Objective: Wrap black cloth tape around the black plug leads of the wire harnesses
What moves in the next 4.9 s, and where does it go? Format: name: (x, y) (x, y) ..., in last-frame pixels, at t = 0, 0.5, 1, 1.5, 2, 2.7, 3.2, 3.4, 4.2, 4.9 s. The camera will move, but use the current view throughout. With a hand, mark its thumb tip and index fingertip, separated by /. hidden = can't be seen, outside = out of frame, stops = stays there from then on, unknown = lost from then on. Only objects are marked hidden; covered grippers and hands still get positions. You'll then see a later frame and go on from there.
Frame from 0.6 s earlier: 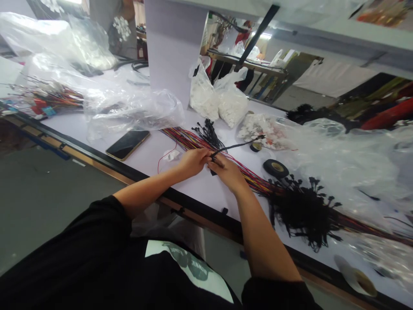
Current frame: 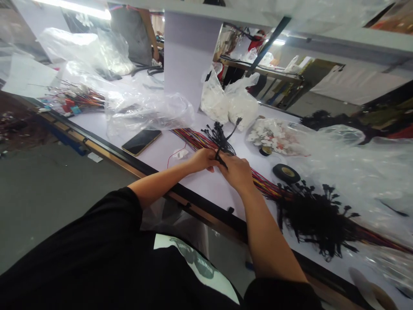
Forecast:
black cloth tape roll: (221, 161) (217, 163) (244, 162) hidden hidden (235, 157) (235, 157) (235, 157) (235, 157) (237, 162)
black plug lead: (225, 140) (219, 142) (232, 163) (238, 148) (240, 148) hidden hidden hidden hidden hidden
black plug lead: hidden hidden hidden hidden hidden hidden (231, 122) (212, 141) (214, 169) (204, 165)
left hand: (218, 164)/(217, 165) (212, 164)/(210, 169) (223, 179)/(219, 183) (221, 171)/(217, 173) (214, 169)/(217, 164) (215, 164)/(221, 160) (217, 152)/(220, 153) (211, 135)/(218, 137) (227, 165)/(226, 165) (218, 159)/(215, 157)
right hand: (219, 162)/(215, 151) (217, 164)/(213, 154) (237, 161)/(234, 156) (221, 158)/(223, 159) (224, 156)/(231, 163) (230, 139)/(229, 140) (232, 126)/(236, 125) (215, 146)/(219, 147) (237, 156)/(235, 155) (241, 168)/(236, 166)

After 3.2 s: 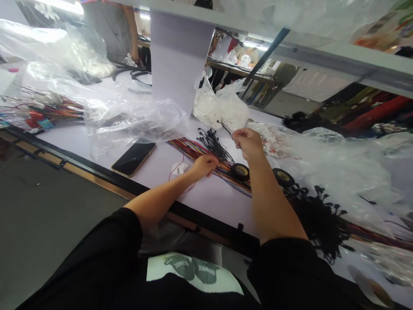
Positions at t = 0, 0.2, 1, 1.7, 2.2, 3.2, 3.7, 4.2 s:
black cloth tape roll: (240, 171) (240, 171) (240, 171) (237, 171) (239, 175) (230, 173) (229, 172) (229, 178)
black plug lead: (228, 131) (212, 153) (217, 184) (205, 179) (206, 174) (217, 168) (224, 169) (228, 171)
left hand: (217, 163)/(220, 164) (209, 146)/(217, 148) (230, 178)/(228, 179) (219, 171)/(216, 170) (218, 164)/(216, 163) (222, 171)/(222, 174) (220, 167)/(223, 167) (225, 171)/(225, 173)
right hand: (230, 135)/(234, 134) (216, 160)/(220, 160) (240, 169)/(237, 168) (240, 177)/(234, 174) (232, 176)/(226, 172) (226, 171)/(220, 166) (227, 170)/(223, 174) (225, 171)/(222, 175)

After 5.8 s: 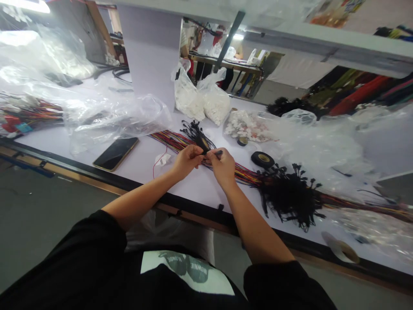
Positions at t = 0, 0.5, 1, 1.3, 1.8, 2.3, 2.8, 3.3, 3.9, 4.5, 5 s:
black cloth tape roll: (205, 153) (202, 159) (199, 162) (201, 155) (192, 150) (202, 156) (193, 146) (193, 150) (199, 161) (191, 149) (208, 163)
black plug lead: (208, 155) (217, 154) (206, 155) (207, 155) (206, 159) (209, 157) (213, 156) (215, 155) (213, 157) (214, 157) (219, 154)
left hand: (204, 155)/(199, 153) (208, 173)/(204, 155) (202, 158)/(201, 159) (203, 158)/(203, 157) (202, 148)/(203, 155) (202, 161)/(197, 157) (205, 151)/(199, 149) (198, 150)/(198, 154) (204, 160)/(197, 156) (201, 148)/(199, 153) (206, 164)/(199, 156)

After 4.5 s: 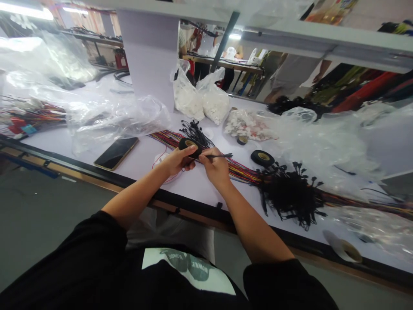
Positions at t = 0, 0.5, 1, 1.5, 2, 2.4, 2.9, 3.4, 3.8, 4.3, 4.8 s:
black cloth tape roll: (189, 147) (206, 161) (199, 142) (191, 147) (202, 150) (203, 146) (191, 147) (197, 163) (198, 161) (201, 154) (194, 154)
black plug lead: (212, 156) (216, 153) (218, 153) (223, 151) (220, 152) (224, 152) (227, 151) stops
left hand: (198, 146)/(197, 152) (203, 162)/(197, 155) (200, 149)/(192, 139) (200, 160)/(198, 152) (203, 159)/(197, 156) (200, 155)/(194, 153) (195, 149)/(197, 148) (203, 159)/(199, 151) (198, 158)/(197, 160) (198, 157)/(198, 158) (201, 145)/(202, 155)
right hand: (199, 154)/(202, 156) (204, 151)/(206, 154) (205, 151)/(207, 153) (209, 148)/(213, 152) (203, 150)/(208, 156) (208, 149)/(209, 152) (204, 153)/(207, 156) (207, 151)/(211, 155) (199, 154)/(201, 156) (203, 150)/(207, 154) (201, 154)/(205, 159)

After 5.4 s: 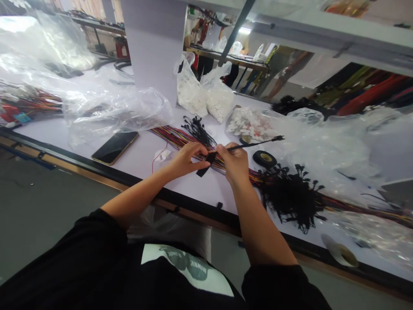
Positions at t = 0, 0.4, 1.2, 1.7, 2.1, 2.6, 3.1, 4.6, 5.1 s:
black cloth tape roll: (205, 168) (204, 157) (202, 163) (201, 156) (205, 159) (202, 161) (200, 162) (236, 152) (236, 152)
black plug lead: (246, 146) (236, 149) (226, 136) (206, 124) (198, 130) (189, 138) (193, 141) (218, 141) hidden
left hand: (211, 166)/(205, 159) (204, 162)/(203, 156) (204, 154)/(196, 156) (199, 150)/(191, 155) (195, 153)/(195, 156) (197, 161)/(196, 158) (194, 164)/(197, 161) (200, 166)/(199, 166) (201, 159)/(202, 152)
right hand: (216, 143)/(221, 153) (209, 147)/(210, 154) (199, 160)/(197, 150) (201, 156)/(197, 149) (200, 158)/(196, 153) (198, 160)/(195, 155) (198, 163)/(195, 158) (203, 150)/(207, 157) (274, 157)/(282, 160)

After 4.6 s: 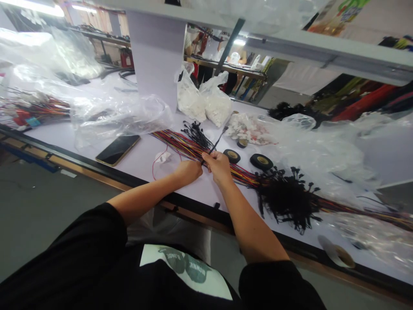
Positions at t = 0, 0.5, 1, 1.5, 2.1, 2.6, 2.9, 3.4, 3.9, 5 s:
black cloth tape roll: (231, 156) (231, 156) (231, 156) (231, 156) (231, 156) (231, 156) (231, 156) (231, 156) (231, 156) (204, 152)
bunch of black plug leads: hidden hidden (196, 132) (196, 138) (190, 154) (189, 154) (184, 147) stops
black plug lead: hidden hidden hidden hidden hidden (203, 134) (185, 143) (193, 160) (195, 162) (196, 146)
left hand: (198, 168)/(197, 168) (200, 161)/(200, 155) (198, 165)/(202, 165) (196, 141)/(196, 145) (187, 142)/(186, 146) (180, 140)/(182, 140) (188, 131)/(192, 135) (202, 151)/(205, 155) (204, 154)/(203, 160) (201, 152)/(203, 146)
right hand: (201, 152)/(205, 159) (269, 160)/(277, 162) (198, 141)/(201, 139) (197, 144)/(197, 146) (206, 154)/(207, 158) (206, 147)/(211, 150) (190, 161)/(193, 163) (206, 142)/(206, 145) (208, 141)/(207, 144) (201, 154)/(206, 158)

